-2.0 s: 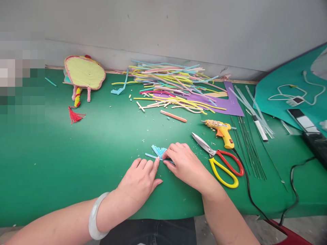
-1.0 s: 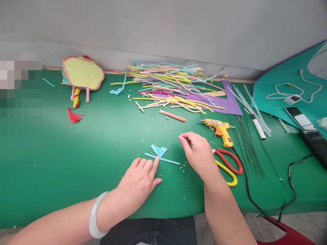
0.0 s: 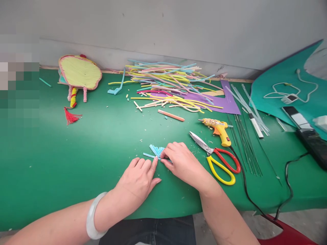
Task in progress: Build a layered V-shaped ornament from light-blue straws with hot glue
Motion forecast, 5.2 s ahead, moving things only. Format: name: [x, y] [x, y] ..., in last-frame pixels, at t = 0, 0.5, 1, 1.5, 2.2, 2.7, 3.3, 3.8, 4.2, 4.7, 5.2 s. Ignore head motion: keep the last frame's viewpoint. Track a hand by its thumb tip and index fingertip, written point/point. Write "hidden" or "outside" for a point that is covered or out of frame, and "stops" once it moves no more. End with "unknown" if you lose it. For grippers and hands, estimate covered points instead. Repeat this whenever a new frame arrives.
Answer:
light-blue straw: [158, 158] [159, 159] [154, 158] [152, 155] [152, 161] [153, 163] [153, 164] [158, 161] [160, 160] stops
left hand: [158, 177]/[157, 160] [156, 173]/[158, 164] [150, 155]/[149, 155] [148, 154]/[147, 157] [150, 158]/[147, 164] [152, 161]/[145, 169] [154, 158]/[148, 163] [159, 177]/[161, 170] [161, 181]/[161, 168] stops
right hand: [163, 159]/[163, 160] [165, 158]/[164, 162] [158, 163]/[156, 157] [154, 156]/[153, 156] [152, 163]/[151, 165] [154, 167]/[153, 170] [160, 150]/[161, 152] [163, 149]/[165, 154] [166, 150]/[168, 153] [167, 147]/[166, 147] [169, 147]/[169, 149]

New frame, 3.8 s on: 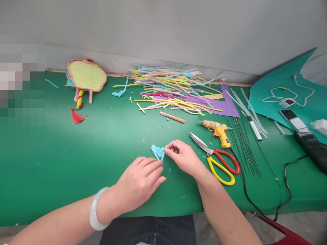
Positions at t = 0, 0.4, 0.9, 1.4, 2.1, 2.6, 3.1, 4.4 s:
left hand: [162, 175]/[164, 169] [163, 180]/[163, 167] [163, 180]/[163, 166] [163, 181]/[163, 165] [164, 187]/[161, 158] [164, 188]/[165, 159] [163, 189]/[163, 159] [160, 189]/[162, 160]
right hand: [166, 149]/[167, 153] [168, 150]/[170, 153] [169, 147]/[168, 148] [171, 147]/[171, 149] [171, 148]/[170, 149] [171, 147]/[170, 148] [172, 147]/[170, 148] [169, 148]/[159, 148]

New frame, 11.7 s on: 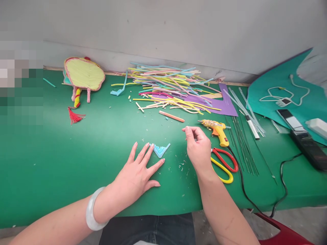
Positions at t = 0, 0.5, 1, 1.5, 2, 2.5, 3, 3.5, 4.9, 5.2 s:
light-blue straw: [160, 157] [161, 157] [166, 149] [160, 159] [160, 159] [160, 159] [159, 159] [160, 164] [170, 167] [165, 174]
left hand: [162, 184]/[164, 160] [163, 185]/[162, 155] [168, 183]/[168, 152] [164, 172]/[163, 146] [164, 179]/[159, 150] [161, 172]/[157, 145] [146, 150]/[151, 146] [147, 153]/[150, 152] [145, 167]/[146, 164] [162, 181]/[162, 177]
right hand: [187, 127]/[183, 132] [181, 129]/[178, 135] [180, 130]/[177, 135] [173, 136]/[173, 139] [163, 146]/[168, 145] [167, 145]/[168, 146] [170, 149]/[167, 146] [170, 151]/[169, 151] [175, 164]/[172, 167] [170, 168]/[168, 167]

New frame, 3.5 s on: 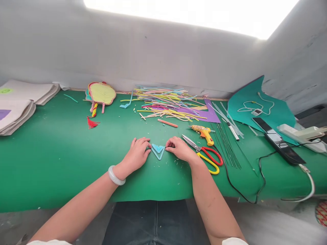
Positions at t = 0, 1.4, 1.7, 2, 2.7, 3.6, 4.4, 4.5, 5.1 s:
light-blue straw: [159, 159] [167, 160] [163, 161] [159, 164] [158, 165] [157, 166] [158, 168] stops
yellow hot glue gun: [204, 132] [204, 132] [204, 132] [204, 132] [204, 131] [224, 165] [182, 177] stops
left hand: [149, 150]/[151, 150] [148, 155]/[149, 154] [161, 166]/[161, 163] [157, 165]/[157, 167] [156, 167]/[156, 168] [155, 167]/[155, 168] [157, 170]/[158, 171] stops
right hand: [167, 149]/[166, 149] [171, 158]/[169, 160] [167, 155]/[165, 156] [163, 159]/[163, 161] [206, 133]/[212, 134] [218, 179]/[203, 171] [176, 187]/[170, 189] stops

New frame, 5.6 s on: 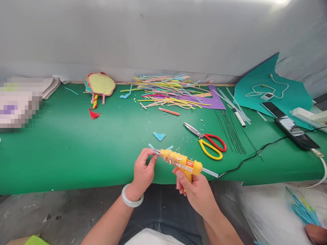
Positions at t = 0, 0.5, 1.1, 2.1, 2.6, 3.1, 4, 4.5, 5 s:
yellow hot glue gun: [181, 163] [181, 164] [184, 162] [181, 164] [181, 165] [182, 168] [183, 167] [186, 167] [189, 166]
right hand: [176, 170]/[173, 179] [176, 172]/[173, 177] [178, 169]/[174, 176] [175, 169]/[176, 181] [175, 170]/[180, 188] [176, 173]/[179, 186] [178, 172]/[177, 178] [180, 172]/[178, 175] [183, 171]/[181, 173]

